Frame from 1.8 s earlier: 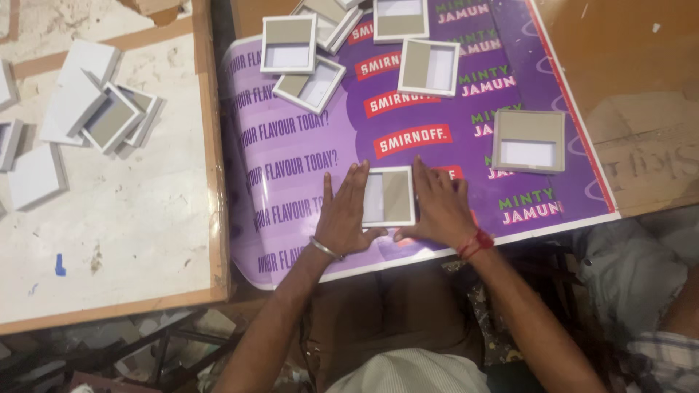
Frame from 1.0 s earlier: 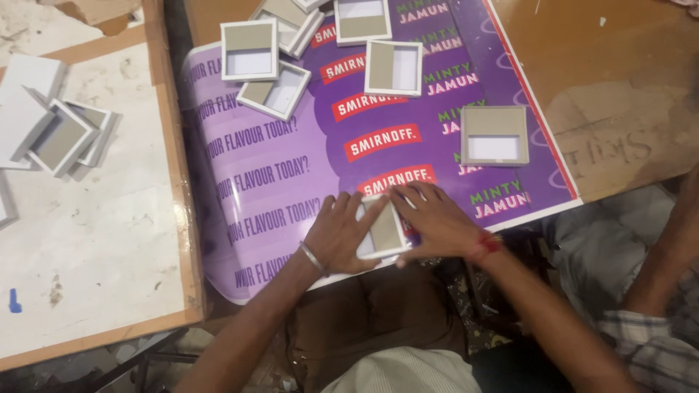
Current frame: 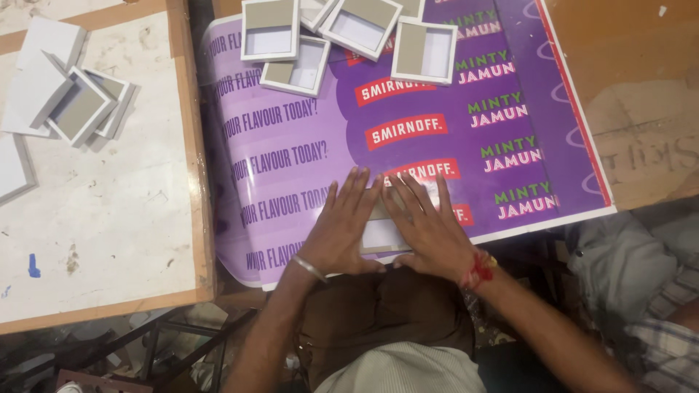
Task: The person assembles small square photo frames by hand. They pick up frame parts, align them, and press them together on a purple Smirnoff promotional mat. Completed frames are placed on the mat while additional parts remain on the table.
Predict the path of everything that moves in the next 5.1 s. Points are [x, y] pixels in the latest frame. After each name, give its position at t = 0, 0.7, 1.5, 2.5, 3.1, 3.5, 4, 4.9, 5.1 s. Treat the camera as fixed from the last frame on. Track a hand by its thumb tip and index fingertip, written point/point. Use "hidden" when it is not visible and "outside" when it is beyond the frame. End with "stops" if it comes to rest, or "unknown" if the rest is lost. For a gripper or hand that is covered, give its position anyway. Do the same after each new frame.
white square photo frame with grey insert: [384, 222] [386, 218] [373, 221] [369, 231] [370, 230] [369, 236] [358, 237] [353, 242] [354, 243]
left hand: [382, 266]/[374, 177] [384, 249]/[388, 191] [385, 261]/[362, 247] [413, 287]/[368, 198] [406, 276]/[370, 199] [361, 246]/[325, 228] [374, 252]/[320, 204] [315, 234]/[300, 196] [317, 240]/[318, 194]
right hand: [397, 267]/[384, 190] [392, 249]/[384, 189] [392, 263]/[392, 202] [374, 265]/[349, 203] [378, 252]/[356, 204] [411, 206]/[388, 173] [393, 255]/[340, 205] [387, 275]/[343, 212] [388, 276]/[342, 211]

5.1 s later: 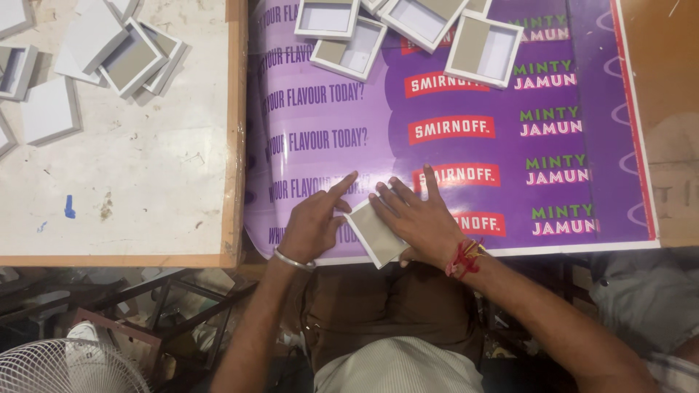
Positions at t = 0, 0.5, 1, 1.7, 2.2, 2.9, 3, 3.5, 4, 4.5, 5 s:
white square photo frame with grey insert: [382, 229] [385, 231] [384, 229] [384, 214] [376, 206] [370, 205] [368, 204] [375, 204] [374, 206] [379, 208] outside
left hand: [343, 220]/[353, 174] [339, 213]/[362, 194] [332, 231]/[340, 203] [384, 253]/[349, 232] [385, 225]/[347, 154] [401, 239]/[372, 175] [401, 239]/[367, 174] [402, 246]/[353, 175] [392, 231]/[342, 182] [389, 248]/[370, 172] [451, 157]/[425, 58]
right hand: [409, 266]/[372, 194] [409, 263]/[374, 195] [406, 262]/[373, 195] [393, 253]/[413, 203] [400, 257]/[400, 194] [394, 236]/[372, 190] [395, 238]/[370, 185] [386, 240]/[381, 180] [386, 236]/[387, 186] [382, 244]/[388, 189] [514, 212]/[538, 189]

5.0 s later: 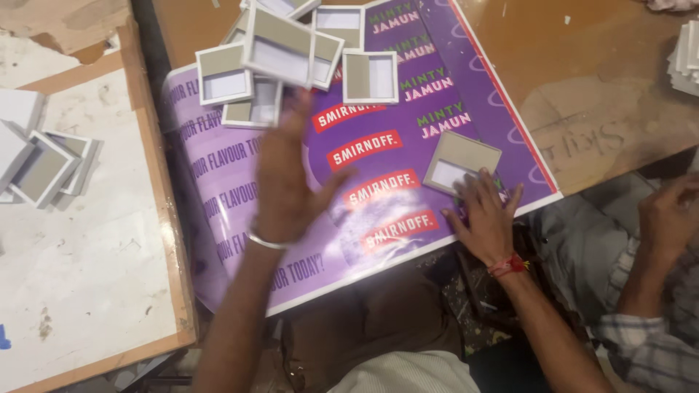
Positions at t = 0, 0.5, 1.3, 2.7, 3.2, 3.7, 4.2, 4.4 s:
white square photo frame with grey insert: [462, 166] [365, 237] [357, 237] [339, 232] [344, 240] [348, 240] [352, 249] [359, 252]
left hand: [356, 178]/[301, 103] [358, 289]/[370, 201] [371, 266]/[365, 206] [352, 240]/[330, 206] [362, 249]/[334, 215] [362, 253]/[341, 216] [345, 282]/[334, 271] [332, 261]/[328, 253]
right hand: [445, 208]/[458, 182] [368, 273]/[363, 228] [366, 266]/[351, 209] [367, 254]/[319, 199] [356, 255]/[326, 221] [361, 258]/[321, 216] [360, 283]/[339, 221] [359, 294]/[350, 241]

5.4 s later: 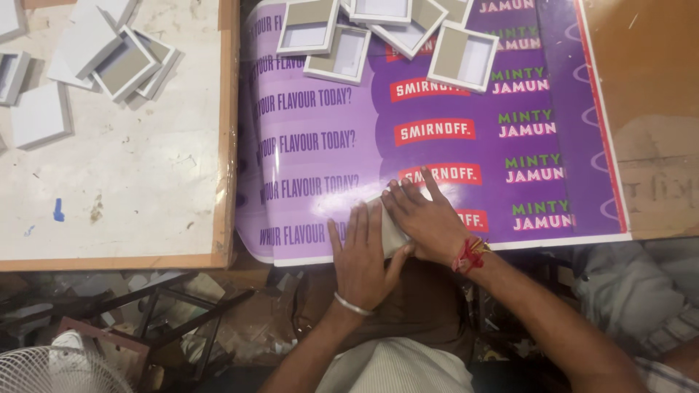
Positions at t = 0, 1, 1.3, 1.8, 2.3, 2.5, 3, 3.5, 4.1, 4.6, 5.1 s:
white square photo frame with grey insert: [391, 224] [403, 197] [407, 196] [392, 206] [400, 202] [398, 201] [398, 200] [401, 222] outside stops
left hand: [408, 246]/[373, 203] [386, 214]/[345, 173] [405, 241]/[371, 168] [443, 243]/[400, 173] [430, 238]/[395, 177] [410, 225]/[371, 177] [396, 227]/[356, 178] [403, 243]/[403, 184] [387, 176]/[358, 130] [390, 179]/[368, 141] [390, 180]/[368, 145]
right hand: [409, 247]/[386, 191] [385, 290]/[379, 250] [425, 244]/[393, 176] [412, 237]/[378, 174] [406, 239]/[383, 172] [407, 240]/[384, 168] [407, 243]/[395, 170] [452, 231]/[465, 194] [443, 237]/[436, 230] [434, 236]/[429, 233] [435, 238]/[430, 234]

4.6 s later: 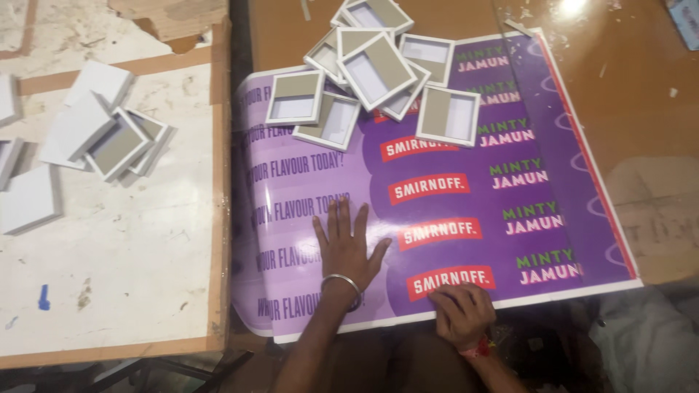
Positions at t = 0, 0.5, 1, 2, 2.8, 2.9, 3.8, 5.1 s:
white square photo frame with grey insert: hidden hidden hidden hidden hidden hidden [523, 202] [390, 247]
left hand: [387, 240]/[361, 205] [386, 241]/[362, 209] [389, 241]/[364, 208] [389, 234]/[364, 200] [372, 230]/[349, 197] [371, 229]/[348, 196] [370, 228]/[348, 197] [325, 213]/[324, 196]
right hand: [436, 295]/[432, 293] [438, 297]/[433, 294] [444, 298]/[440, 296] [445, 292]/[439, 287] [431, 280]/[424, 276] [431, 280]/[423, 277] [398, 340]/[398, 326] [403, 292]/[401, 244]

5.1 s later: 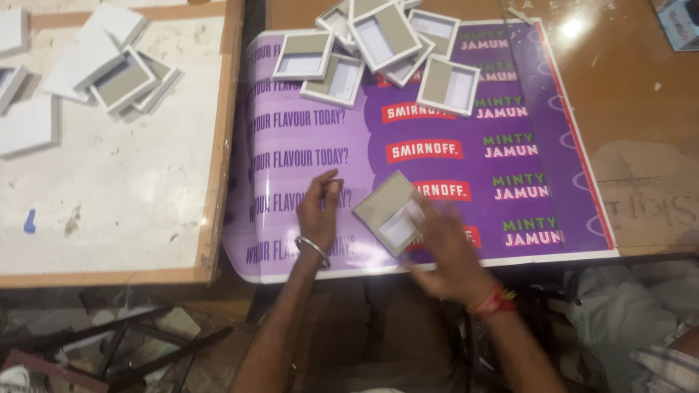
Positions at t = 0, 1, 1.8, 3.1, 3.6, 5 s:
white square photo frame with grey insert: [394, 212] [385, 232] [364, 221] [372, 221] [373, 216] [378, 217]
left hand: [334, 184]/[335, 172] [410, 250]/[368, 201] [377, 272]/[357, 251] [406, 240]/[371, 192] [364, 246]/[322, 216] [382, 245]/[333, 204]
right hand: [401, 261]/[405, 208] [394, 251]/[374, 205] [379, 245]/[383, 200] [377, 244]/[352, 208] [398, 236]/[377, 206] [407, 249]/[373, 185]

